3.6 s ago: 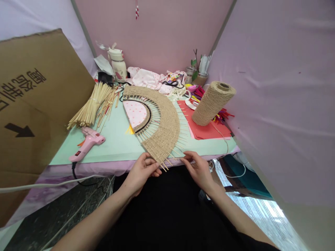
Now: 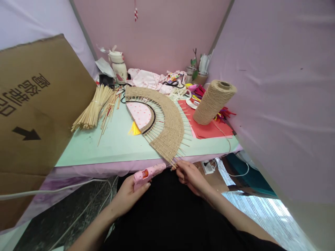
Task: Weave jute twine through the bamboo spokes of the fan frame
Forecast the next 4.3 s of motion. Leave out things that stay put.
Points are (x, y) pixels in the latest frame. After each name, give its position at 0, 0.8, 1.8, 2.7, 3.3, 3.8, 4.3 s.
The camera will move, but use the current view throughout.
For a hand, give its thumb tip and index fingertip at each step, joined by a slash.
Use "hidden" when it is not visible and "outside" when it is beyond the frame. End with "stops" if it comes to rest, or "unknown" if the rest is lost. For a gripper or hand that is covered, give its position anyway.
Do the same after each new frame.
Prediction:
left hand: (149, 183)/(151, 179) (150, 180)/(150, 178) (151, 183)/(153, 180) (152, 182)/(155, 176) (153, 183)/(156, 168) (153, 183)/(158, 170) unknown
right hand: (176, 160)/(174, 169) (177, 170)/(177, 162) (174, 168)/(172, 166) stops

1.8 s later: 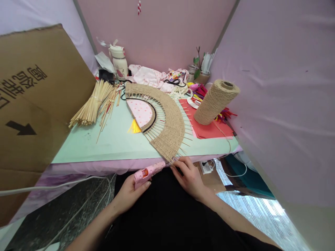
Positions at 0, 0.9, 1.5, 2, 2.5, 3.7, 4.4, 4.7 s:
pink hot glue gun: (148, 173) (150, 173) (150, 174) (150, 174) hidden (89, 142) stops
jute twine strand: (174, 163) (174, 164) (175, 164) (174, 164) (174, 164) (177, 163) (188, 168) (181, 163)
left hand: (151, 182)/(152, 179) (152, 181)/(154, 175) (152, 182)/(156, 167) (153, 182)/(158, 169) unknown
right hand: (175, 167)/(172, 165) (174, 167)/(173, 166) (175, 166)/(173, 166) (175, 166)/(174, 166) (175, 167)/(174, 166) (178, 164)/(177, 162) (185, 169)/(191, 162) (179, 162)/(181, 168)

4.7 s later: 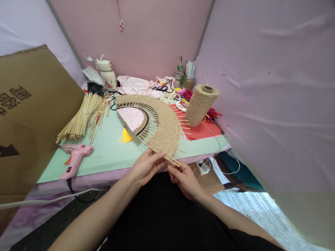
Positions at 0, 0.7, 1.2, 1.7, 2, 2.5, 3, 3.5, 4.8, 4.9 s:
jute twine strand: (171, 167) (176, 168) (178, 166) (181, 167) (180, 164) (176, 160) (181, 171) (181, 173) (181, 177) (180, 177)
left hand: (166, 152)/(165, 149) (167, 156)/(164, 152) (167, 159)/(163, 152) (167, 160)/(163, 153) (166, 160)/(162, 154) (168, 161)/(164, 157) (167, 162)/(165, 157) (166, 159)/(165, 157) (168, 152)/(167, 145) (168, 151)/(167, 143)
right hand: (169, 166)/(172, 172) (173, 160)/(176, 166) (178, 165)/(180, 169) (184, 170)/(181, 172) (180, 164)/(183, 171) (174, 159)/(174, 162) (177, 155)/(175, 159) (176, 156)/(174, 160) (174, 151)/(174, 150) (172, 152)/(172, 150)

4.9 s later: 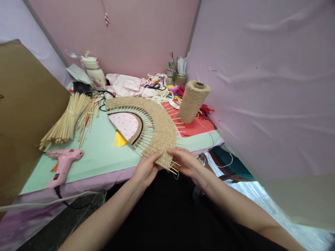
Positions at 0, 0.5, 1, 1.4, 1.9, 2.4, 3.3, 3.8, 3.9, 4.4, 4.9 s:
jute twine strand: (176, 175) (178, 176) (179, 174) (177, 174) (176, 174) (176, 174) (178, 156) (177, 158) (177, 159) (180, 159) (181, 166)
left hand: (163, 150)/(162, 142) (155, 145)/(158, 141) (151, 144)/(157, 140) (148, 144)/(152, 138) (148, 145)/(151, 139) (150, 147)/(150, 140) (159, 153)/(155, 139) (160, 153)/(157, 141) (160, 155)/(160, 144) (163, 158)/(167, 152) (163, 157)/(168, 153)
right hand: (167, 151)/(167, 149) (169, 151)/(170, 149) (169, 143)/(171, 143) (172, 146)/(174, 146) (180, 131)/(176, 135) (173, 137)/(174, 135) (182, 145)/(179, 151) (174, 151)/(176, 154) (174, 152)/(176, 154) (181, 149)/(179, 154) (181, 166)/(178, 164)

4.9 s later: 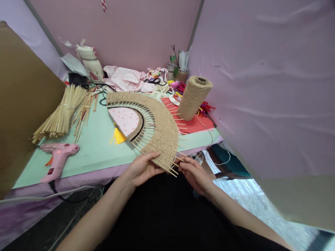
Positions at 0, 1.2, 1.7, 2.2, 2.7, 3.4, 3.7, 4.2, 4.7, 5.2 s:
jute twine strand: (179, 163) (173, 166) (169, 166) (167, 167) (186, 160) (177, 164) (179, 162) (184, 156) (182, 153) (172, 144)
left hand: (161, 153)/(166, 149) (163, 156)/(165, 150) (164, 161)/(165, 152) (164, 162)/(165, 152) (166, 161)/(167, 153) (167, 165)/(168, 156) (170, 165)/(170, 158) (169, 165)/(167, 156) (165, 165)/(164, 155) (161, 168)/(163, 161)
right hand: (179, 163)/(176, 161) (176, 168)/(172, 167) (170, 167)/(170, 168) (167, 170)/(169, 170) (188, 160)/(189, 160) (174, 161)/(176, 167) (177, 161)/(181, 165) (186, 154)/(188, 159) (183, 151)/(185, 157) (173, 143)/(177, 146)

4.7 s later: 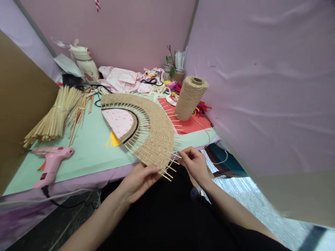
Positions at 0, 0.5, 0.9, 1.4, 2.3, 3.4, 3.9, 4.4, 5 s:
jute-woven bamboo fan frame: (152, 125) (149, 127) (149, 127) (145, 129) (142, 130) (141, 131) (141, 130) (141, 128) (141, 126)
jute twine strand: (179, 153) (169, 145) (177, 147) (177, 152) (175, 139) (171, 133) (172, 133) (174, 138) (187, 148)
left hand: (162, 167)/(161, 156) (158, 170)/(160, 163) (154, 171)/(158, 161) (145, 166)/(159, 155) (138, 170)/(153, 161) (140, 172)/(154, 164) (141, 172)/(153, 163) (142, 171)/(152, 166) (146, 166)/(150, 165)
right hand: (180, 152)/(182, 157) (170, 144)/(174, 147) (177, 146)/(181, 150) (177, 150)/(178, 154) (176, 139)/(178, 142) (171, 132)/(172, 135) (172, 132)/(176, 135) (175, 136)/(178, 140) (187, 147)/(192, 153)

